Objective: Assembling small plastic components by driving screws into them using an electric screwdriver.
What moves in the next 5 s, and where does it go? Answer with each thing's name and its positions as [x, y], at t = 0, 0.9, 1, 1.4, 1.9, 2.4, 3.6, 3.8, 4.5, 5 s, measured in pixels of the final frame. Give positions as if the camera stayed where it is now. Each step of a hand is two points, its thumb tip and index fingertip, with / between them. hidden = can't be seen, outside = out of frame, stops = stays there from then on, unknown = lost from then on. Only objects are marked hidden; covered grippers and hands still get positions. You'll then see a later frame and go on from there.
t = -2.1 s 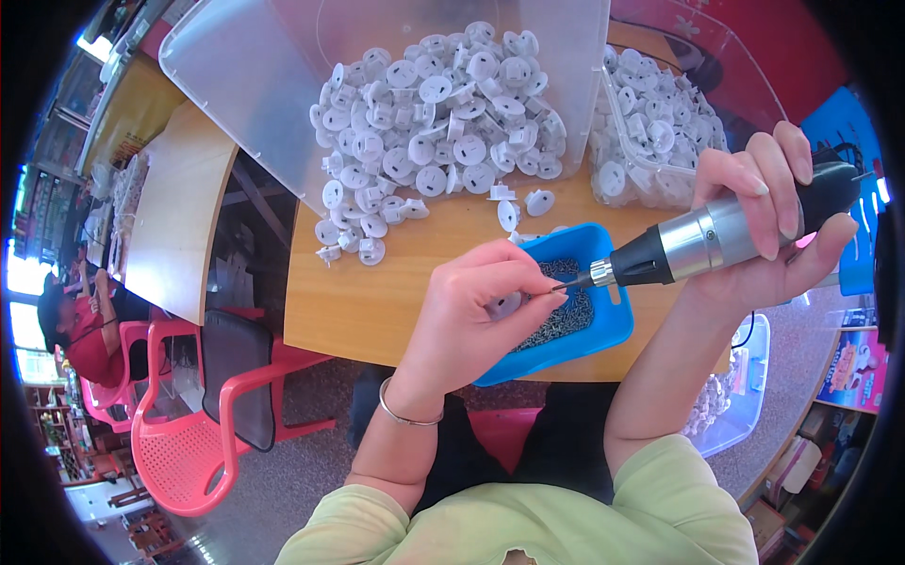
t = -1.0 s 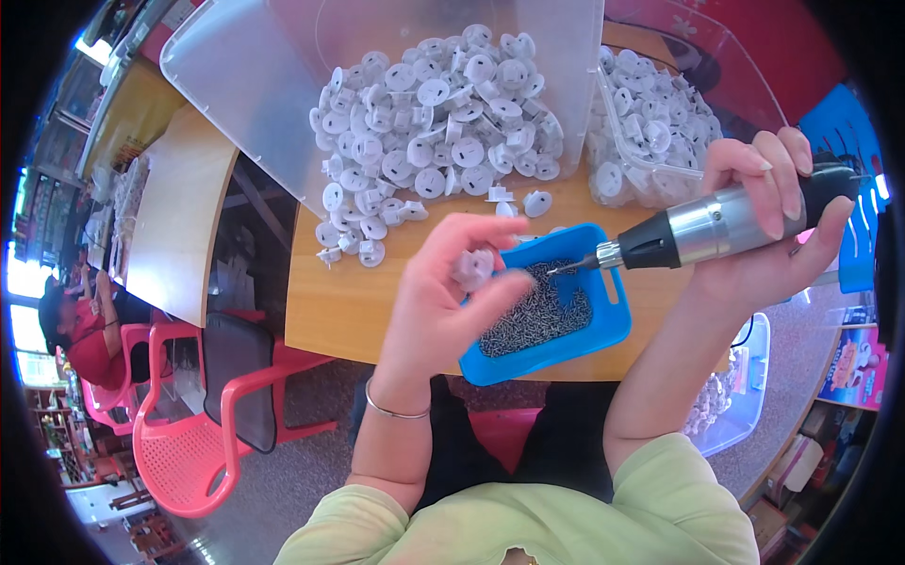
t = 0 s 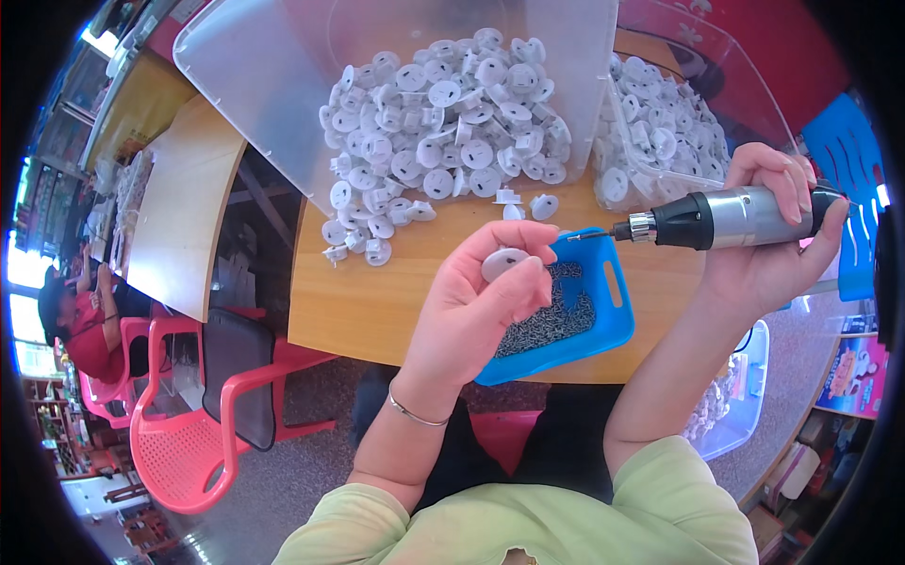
silver and black electric screwdriver: [728, 219] [710, 218] [710, 217] [713, 216] [721, 216] [727, 228] [721, 240] [720, 239] [720, 251] [718, 256]
round white plastic component: [505, 264] [491, 273] [492, 273] [490, 274] [474, 243] [527, 259] [526, 238] [527, 241] [530, 248] [534, 252]
small metal screw: [573, 237] [553, 250] [553, 250] [555, 247] [568, 243] [563, 257] [548, 241] [548, 242] [549, 250] [549, 257]
left hand: [535, 258]/[549, 226] [546, 264]/[553, 249] [545, 264]/[552, 248] [547, 267]/[552, 254] [470, 230]/[504, 195] [500, 244]/[534, 207] [516, 245]/[526, 205] unknown
right hand: [852, 213]/[818, 183] [837, 198]/[803, 170] [838, 199]/[803, 170] [840, 200]/[806, 171] [845, 203]/[813, 175] [852, 220]/[819, 186] [861, 264]/[834, 197] [862, 270]/[834, 200] [858, 268]/[836, 215] [856, 282]/[834, 226]

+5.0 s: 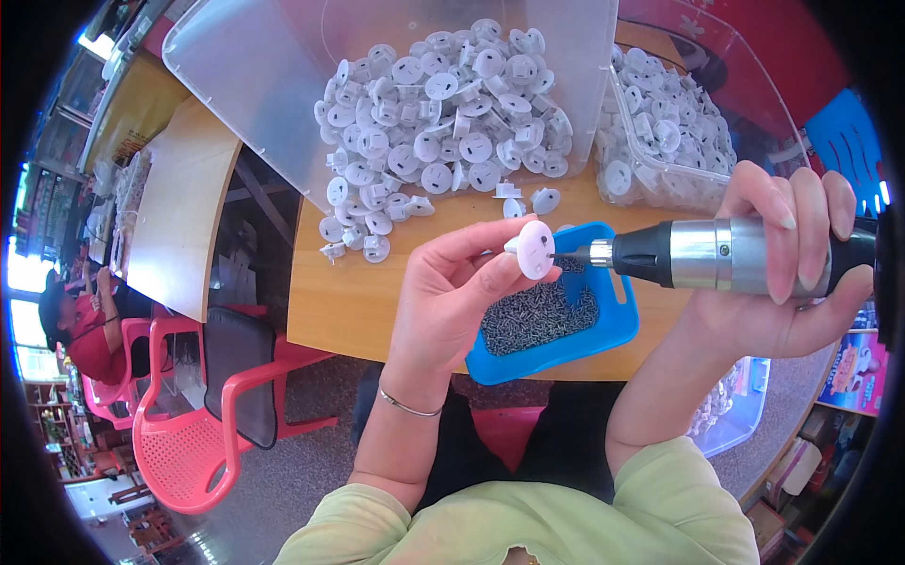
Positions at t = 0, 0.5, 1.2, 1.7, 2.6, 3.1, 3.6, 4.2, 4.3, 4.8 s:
silver and black electric screwdriver: [724, 254] [755, 276] [750, 256] [641, 224] [716, 229] [726, 230] stops
round white plastic component: [513, 209] [513, 209] [513, 209] [501, 225] [515, 288] [503, 288] [509, 291] [488, 246] stops
small metal screw: hidden hidden hidden hidden [572, 293] [572, 285] [568, 285] [561, 239] stops
left hand: [521, 254]/[534, 218] [512, 238]/[523, 213] [492, 217]/[509, 189] [505, 227]/[498, 213] [562, 306]/[570, 284] [555, 292]/[566, 280] [540, 295]/[563, 280] [547, 245]/[549, 186] stops
right hand: [865, 284]/[842, 225] [876, 324]/[865, 256] [830, 303]/[794, 214] [638, 321]/[607, 227] [843, 214]/[793, 160] [853, 218]/[811, 169] [851, 212]/[810, 168] [856, 229]/[823, 178] [856, 229]/[823, 178] [860, 240]/[829, 186]

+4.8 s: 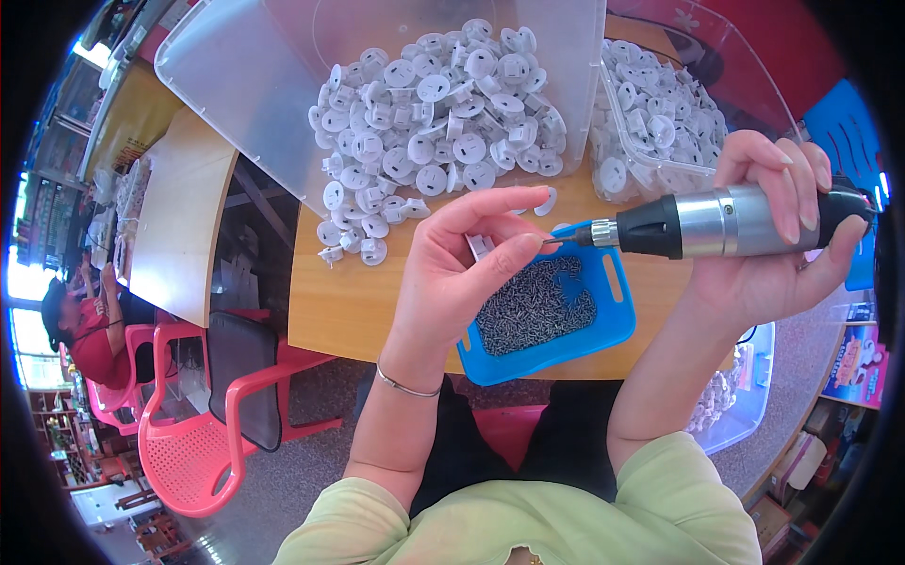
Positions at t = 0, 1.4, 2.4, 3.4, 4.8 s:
silver and black electric screwdriver: [721, 222] [732, 235] [746, 232] [736, 237] [732, 248]
round white plastic component: [481, 246] [483, 259] [495, 221] [534, 233] [540, 243]
small metal screw: [549, 242] [553, 245] [568, 233] [562, 223] [552, 231]
left hand: [538, 240]/[542, 191] [543, 249]/[543, 188] [517, 222]/[516, 162] [510, 223]/[533, 186] [524, 240]/[544, 201]
right hand: [860, 236]/[828, 180] [869, 260]/[840, 196] [872, 256]/[848, 203] [871, 284]/[852, 220] [872, 303]/[851, 233]

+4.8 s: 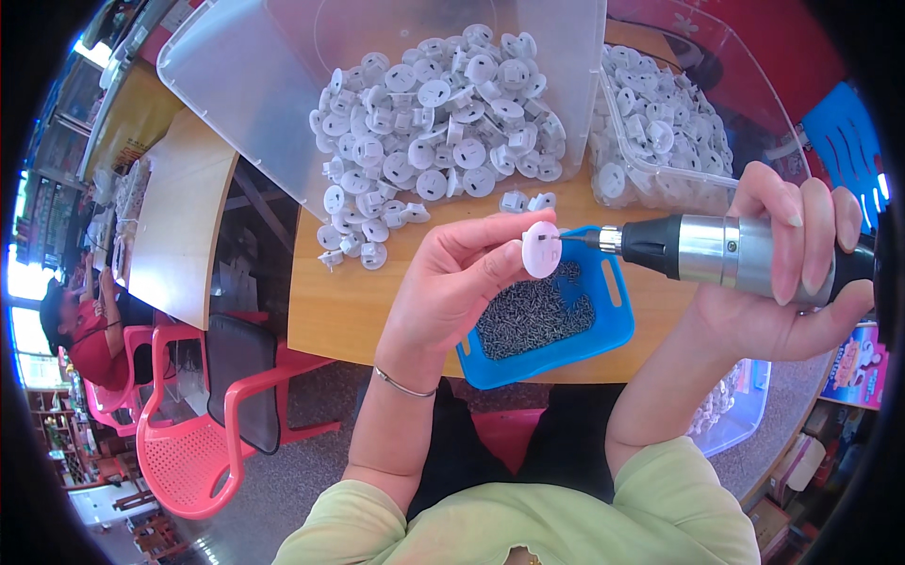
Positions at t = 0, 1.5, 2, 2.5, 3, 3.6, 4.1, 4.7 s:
silver and black electric screwdriver: [728, 253] [814, 287] [826, 298] [785, 321] [740, 229] [635, 209] [759, 209] [797, 177]
round white plastic component: [540, 249] [647, 88] hidden hidden hidden hidden hidden hidden
round white plastic component: [543, 203] [543, 203] [543, 203] [543, 203] [543, 203] [528, 205] [518, 265] [517, 264]
left hand: [524, 245]/[544, 207] [640, 112]/[646, 65] unknown
right hand: [866, 305]/[846, 237] [876, 320]/[858, 262] [868, 359]/[853, 290] [829, 408]/[821, 299] [746, 275]/[709, 198] [605, 249]/[614, 212] [867, 171]/[824, 137] unknown

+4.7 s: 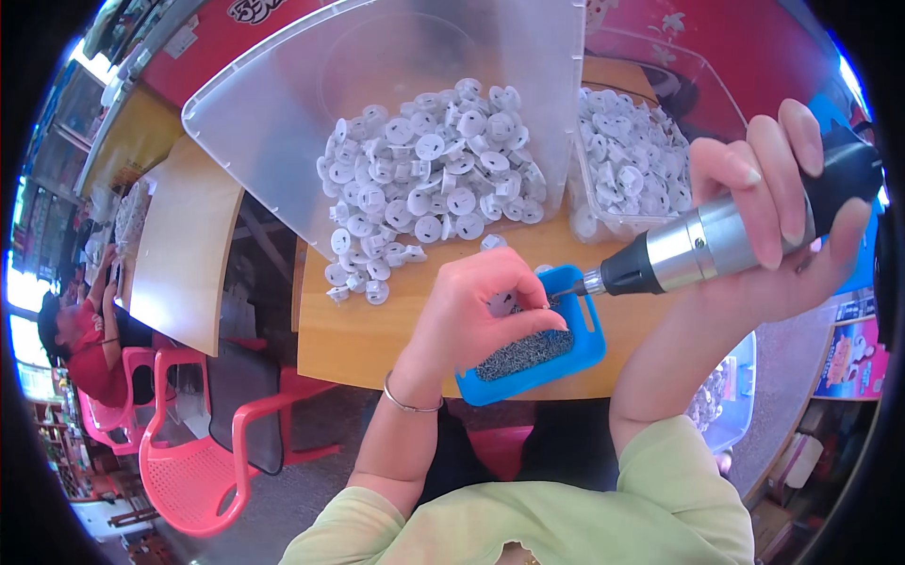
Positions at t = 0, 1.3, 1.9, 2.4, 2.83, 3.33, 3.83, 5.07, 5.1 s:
silver and black electric screwdriver: [721, 236] [665, 231] [655, 234] [667, 211] [686, 209] [681, 212] [712, 205] [703, 209] [703, 209]
round white plastic component: [503, 302] [496, 298] [502, 306] [496, 292] [499, 297] [500, 302] [509, 265] [525, 254] [525, 255]
small metal screw: hidden hidden hidden hidden [550, 287] [550, 289] [556, 274] [541, 254] [541, 255]
left hand: [556, 317]/[537, 303] [547, 292]/[528, 283] [552, 308]/[535, 298] [554, 315]/[535, 276] [554, 307]/[542, 283] [549, 303]/[540, 287] [513, 268]/[518, 215] [504, 255]/[523, 222] [505, 256]/[522, 224]
right hand: [859, 220]/[811, 157] [809, 254]/[750, 148] [789, 308]/[728, 181] [799, 185]/[732, 125] [818, 151]/[766, 114] [816, 157]/[760, 116] [834, 161]/[796, 123] [839, 210]/[804, 150] [840, 212]/[803, 150]

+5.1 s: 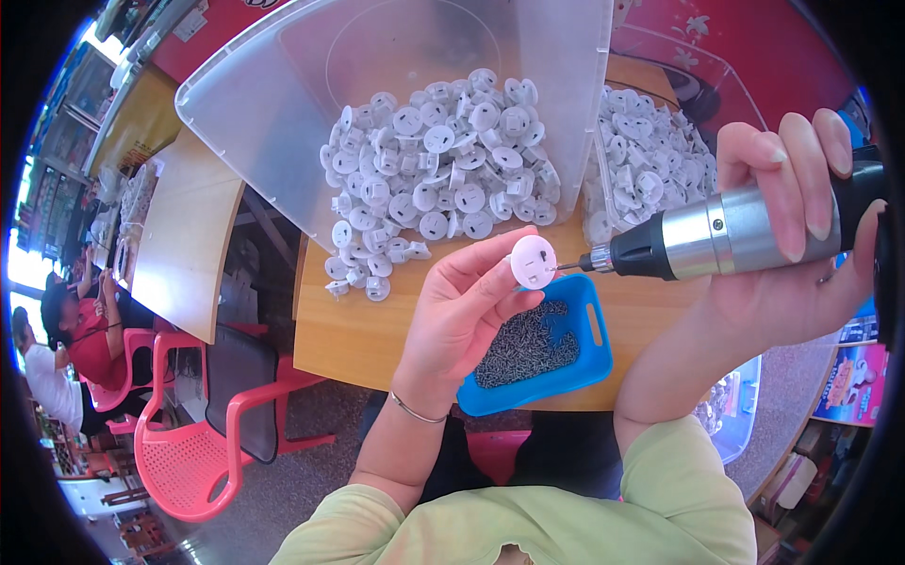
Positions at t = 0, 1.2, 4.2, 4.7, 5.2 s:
silver and black electric screwdriver: [735, 230] hidden hidden hidden [824, 308]
round white plastic component: [533, 263] [534, 261] [511, 254] [552, 317] [522, 336]
left hand: [512, 263]/[532, 228] [514, 264]/[528, 229] [484, 245]/[518, 242] [548, 312]/[575, 267] [521, 339]/[538, 288]

